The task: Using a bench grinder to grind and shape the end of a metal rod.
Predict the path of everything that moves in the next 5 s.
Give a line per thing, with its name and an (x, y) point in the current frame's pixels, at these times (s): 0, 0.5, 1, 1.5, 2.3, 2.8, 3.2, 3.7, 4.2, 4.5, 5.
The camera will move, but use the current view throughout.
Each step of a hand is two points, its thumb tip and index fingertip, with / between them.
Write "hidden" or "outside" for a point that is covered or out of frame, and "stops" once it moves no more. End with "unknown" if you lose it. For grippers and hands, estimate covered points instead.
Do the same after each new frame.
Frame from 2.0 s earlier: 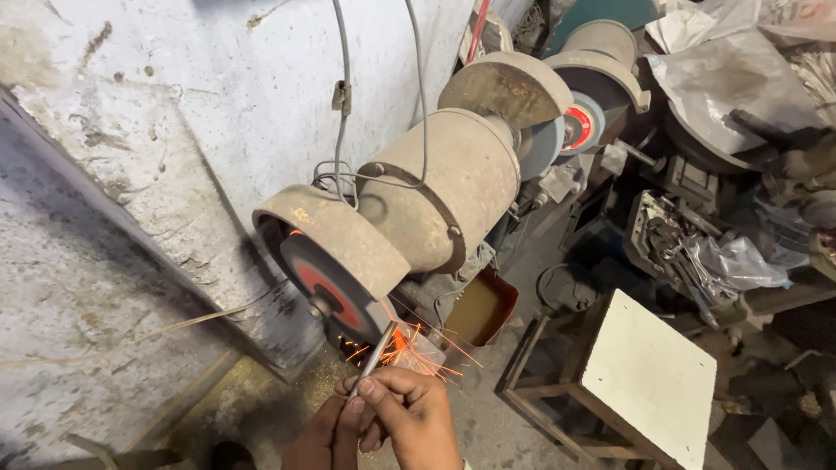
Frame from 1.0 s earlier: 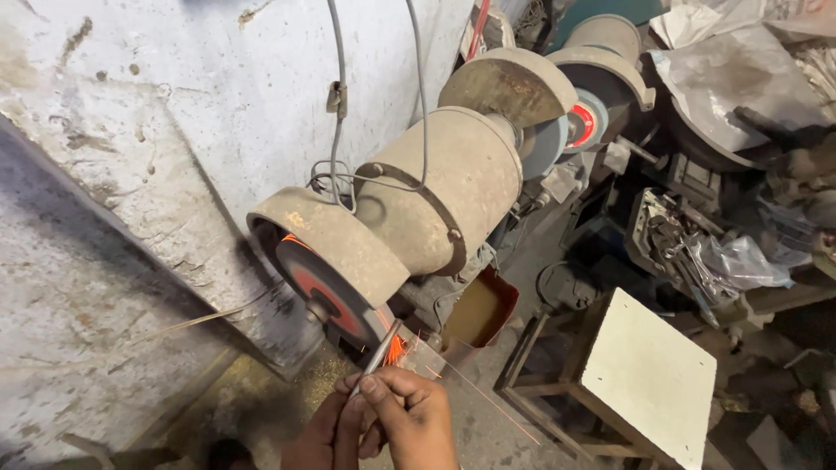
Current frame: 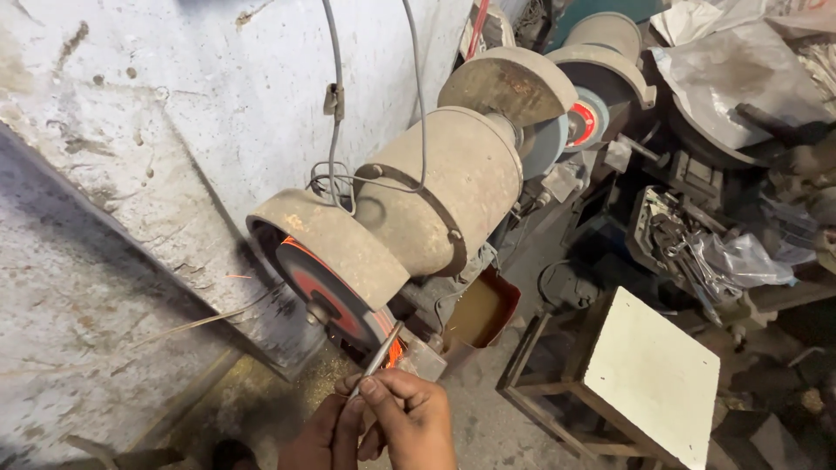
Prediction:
thin metal rod: (376, 359) (379, 359) (371, 367) (376, 361) (371, 378) (372, 362) (372, 359) (375, 360) (373, 361) stops
left hand: (356, 400)/(354, 380) (358, 396)/(354, 379) (350, 410)/(353, 396) (352, 404)/(353, 385) (357, 410)/(359, 409) (349, 409)/(362, 402) (348, 403)/(363, 395) (353, 401)/(357, 374) (351, 404)/(351, 376) (349, 408)/(351, 380) (348, 409)/(348, 390)

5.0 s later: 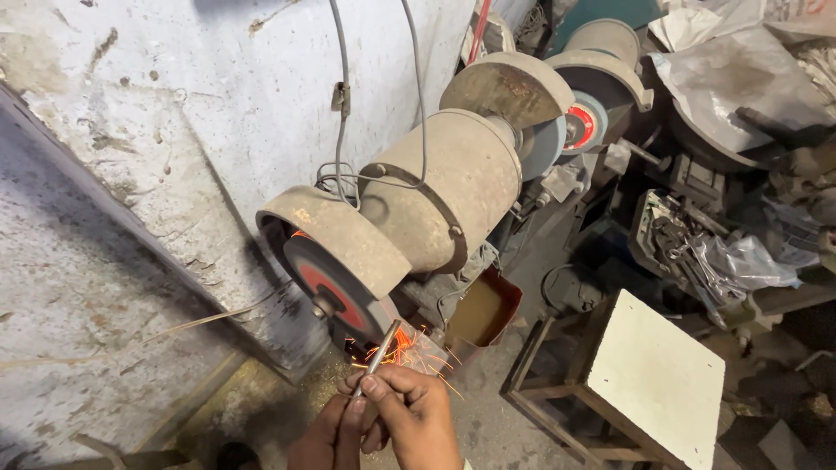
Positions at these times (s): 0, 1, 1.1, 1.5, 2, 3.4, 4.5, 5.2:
left hand: (356, 404)/(356, 386) (362, 392)/(361, 369) (362, 392)/(361, 371) (354, 404)/(356, 385) (357, 402)/(359, 382) (361, 394)/(359, 372) (358, 399)/(353, 375) (364, 387)/(361, 368)

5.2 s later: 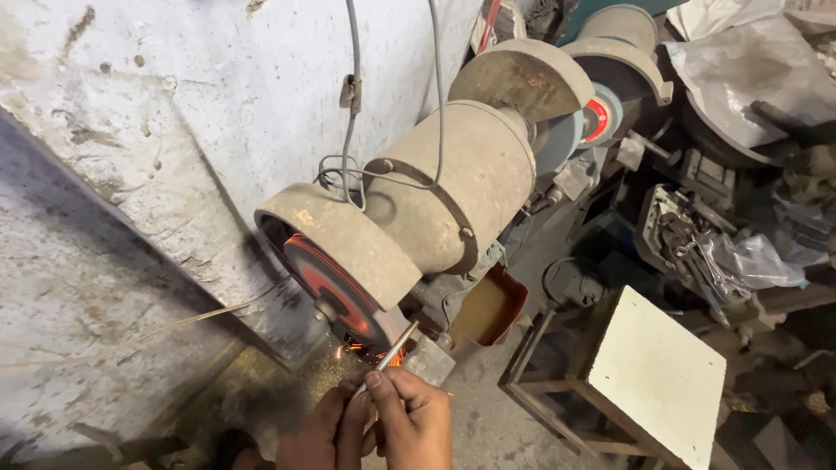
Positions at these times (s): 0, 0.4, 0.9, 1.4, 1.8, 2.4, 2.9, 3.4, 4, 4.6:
left hand: (362, 394)/(359, 373) (360, 394)/(359, 372) (361, 412)/(359, 394) (357, 401)/(370, 404) (360, 402)/(364, 377) (359, 402)/(363, 379) (353, 410)/(355, 386) stops
right hand: (373, 375)/(362, 401) (374, 376)/(360, 395) (375, 382)/(362, 391) (380, 380)/(360, 387) (379, 380)/(361, 384) (374, 382)/(354, 390) (368, 389)/(352, 402) (375, 381)/(356, 386) (375, 382)/(359, 391) (372, 386)/(358, 395)

